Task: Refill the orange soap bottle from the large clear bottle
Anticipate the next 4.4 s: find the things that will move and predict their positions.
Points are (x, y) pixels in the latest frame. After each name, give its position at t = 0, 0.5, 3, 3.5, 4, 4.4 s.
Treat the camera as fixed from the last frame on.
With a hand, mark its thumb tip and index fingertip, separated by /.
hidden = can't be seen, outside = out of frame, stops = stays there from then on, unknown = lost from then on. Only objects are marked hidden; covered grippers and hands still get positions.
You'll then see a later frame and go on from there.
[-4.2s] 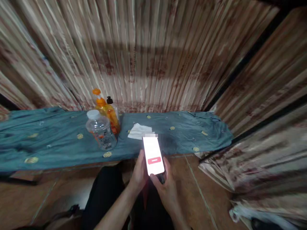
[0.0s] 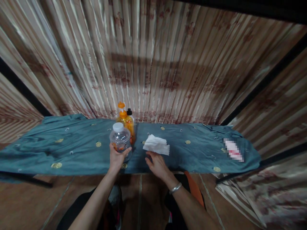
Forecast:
large clear bottle: (120, 141) (122, 141) (125, 143) (126, 143) (128, 143) (128, 143)
white bottle cap: (118, 127) (121, 128) (126, 126) (126, 126) (125, 126) (123, 126)
left hand: (124, 141)/(118, 138) (125, 142)/(122, 139) (134, 150)/(124, 145) (134, 149)/(125, 145) (134, 150)/(125, 142) (136, 149)/(128, 142)
right hand: (146, 158)/(143, 154) (146, 161)/(143, 156) (114, 132)/(124, 124) (116, 135)/(121, 125) (117, 136)/(125, 119) (122, 133)/(122, 125)

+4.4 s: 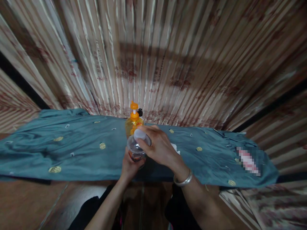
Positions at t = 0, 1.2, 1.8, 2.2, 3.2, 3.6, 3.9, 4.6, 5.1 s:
white bottle cap: (140, 134) (136, 134) (142, 130) (181, 165) (200, 163) stops
orange soap bottle: (133, 126) (133, 126) (133, 126) (133, 126) (133, 126) (133, 126) (133, 128) (164, 133) (171, 149)
orange pump with tube: (134, 112) (134, 112) (134, 112) (134, 112) (134, 112) (134, 112) (136, 113) (179, 113) (186, 130)
left hand: (145, 155)/(135, 146) (142, 148)/(139, 142) unknown
right hand: (134, 140)/(134, 129) (134, 137)/(141, 138) (142, 134)/(140, 133) (175, 166)/(176, 165) (173, 147)/(174, 140) (132, 120)/(133, 109) (132, 120)/(133, 117) (168, 120)/(170, 116) (175, 136)/(176, 134)

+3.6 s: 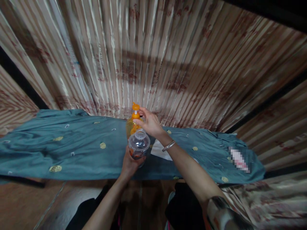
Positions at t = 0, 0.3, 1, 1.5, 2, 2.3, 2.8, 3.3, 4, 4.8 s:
orange soap bottle: (133, 127) (134, 128) (163, 132) (169, 147) (170, 149) (168, 150) (167, 150) (168, 151) (168, 153) (168, 154)
orange pump with tube: (136, 112) (137, 113) (177, 113) (183, 128) (178, 133) (182, 135) (179, 133) (180, 134) (183, 133) (183, 135)
left hand: (146, 155)/(134, 143) (146, 156)/(134, 144) (143, 152)/(132, 145) (134, 162)/(126, 162) (166, 163)/(152, 142) (170, 160)/(162, 147) (170, 160)/(162, 148) (170, 161)/(161, 148) (172, 162)/(163, 149) (173, 162)/(163, 149)
right hand: (133, 120)/(134, 110) (133, 120)/(134, 117) (167, 120)/(169, 117) (173, 135)/(174, 133) (169, 141)/(168, 137) (166, 139)/(168, 135) (168, 140)/(172, 135) (167, 139)/(171, 130) (174, 141)/(170, 135) (172, 143)/(174, 131)

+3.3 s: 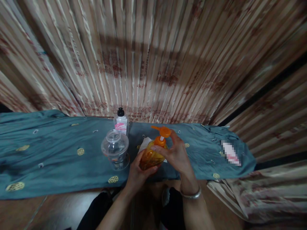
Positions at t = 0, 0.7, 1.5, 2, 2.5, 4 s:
orange pump with tube: (162, 138) (164, 138) (166, 139) (166, 139) (164, 136) (222, 118)
right hand: (149, 143)/(156, 131) (156, 147)/(154, 138) (155, 148)/(159, 132) (157, 147)/(159, 137) (156, 147)/(156, 138) (210, 123)/(209, 122)

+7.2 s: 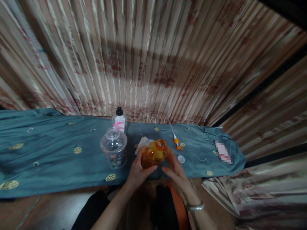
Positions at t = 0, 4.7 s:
large clear bottle: (115, 148) (136, 144)
orange soap bottle: (154, 154) (161, 129)
left hand: (156, 166)/(147, 147) (120, 149)/(133, 153)
right hand: (160, 166)/(162, 147) (121, 157)/(136, 135)

